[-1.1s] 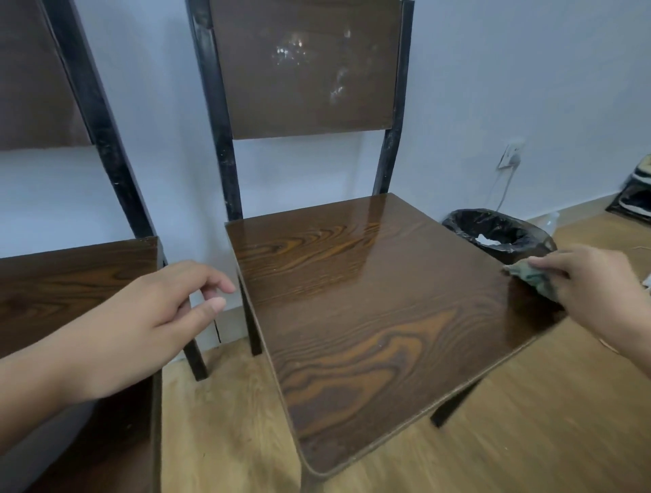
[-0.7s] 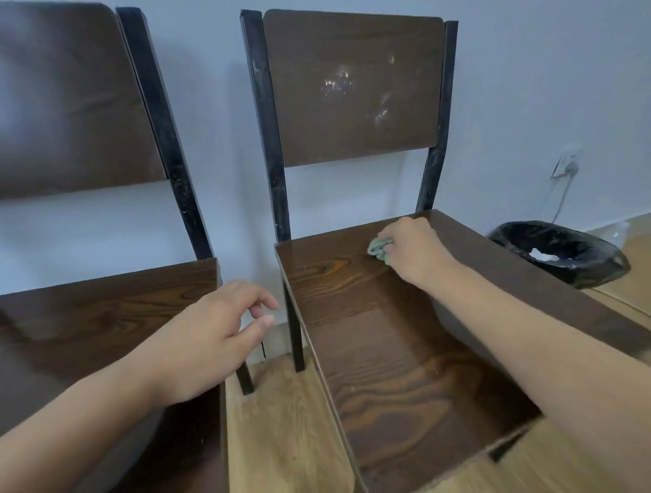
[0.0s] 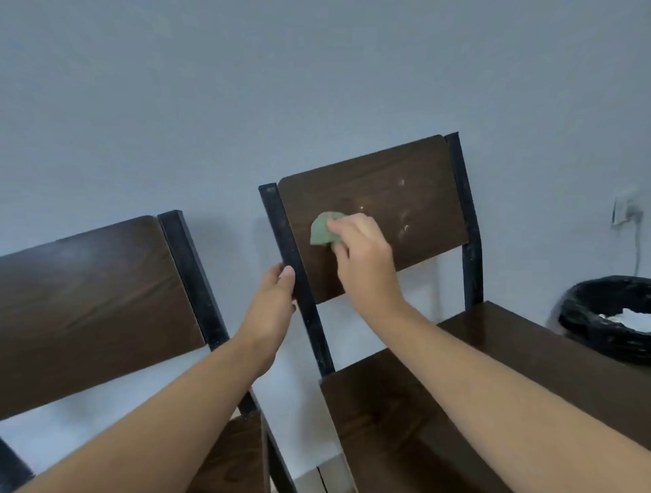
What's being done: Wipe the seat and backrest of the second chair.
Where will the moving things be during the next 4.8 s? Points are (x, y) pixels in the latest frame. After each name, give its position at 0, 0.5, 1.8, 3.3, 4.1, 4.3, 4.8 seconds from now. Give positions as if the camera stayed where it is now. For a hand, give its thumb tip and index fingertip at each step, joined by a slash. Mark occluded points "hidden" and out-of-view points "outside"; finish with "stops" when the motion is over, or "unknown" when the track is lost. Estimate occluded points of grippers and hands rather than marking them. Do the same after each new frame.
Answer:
green rag: (325, 229) (297, 233) (360, 259) (284, 217) (442, 147) (449, 202) (294, 260)
left hand: (287, 268)/(289, 263) (292, 273)/(301, 274) (295, 274)/(305, 292) (292, 279)/(303, 295) (298, 278)/(303, 293) (293, 278)/(301, 293) (289, 292)/(306, 300)
right hand: (340, 243)/(335, 224) (317, 236)/(306, 225) (364, 276)/(357, 261) (307, 231)/(291, 220) (459, 156)/(447, 147) (458, 214)/(452, 207) (308, 283)/(298, 273)

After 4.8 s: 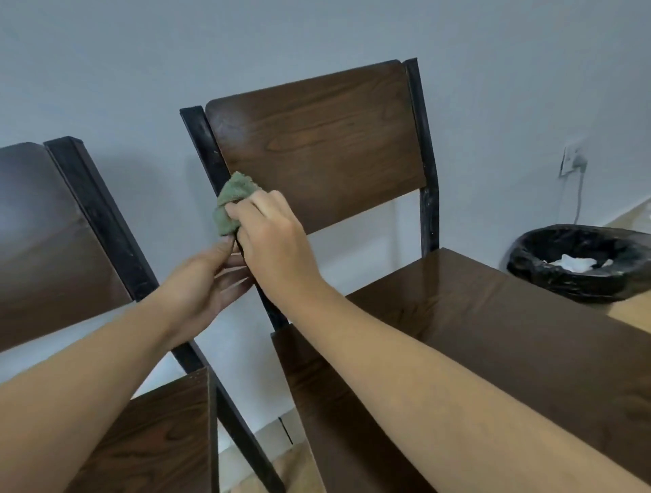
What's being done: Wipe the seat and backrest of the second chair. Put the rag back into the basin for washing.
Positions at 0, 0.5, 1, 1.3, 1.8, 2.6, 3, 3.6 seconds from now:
green rag: (234, 199) (382, 215) (424, 144) (422, 211) (434, 210) (321, 314) outside hidden
left hand: (232, 238)/(253, 248) (239, 230)/(255, 247) (238, 233)/(253, 243) (239, 232)/(254, 246) (238, 233)/(253, 248) (203, 350)/(197, 335) outside unknown
right hand: (251, 226)/(239, 215) (394, 220)/(389, 216) (440, 156)/(429, 145) (441, 245)/(431, 223) (430, 233)/(421, 227) (315, 297)/(305, 292) outside unknown

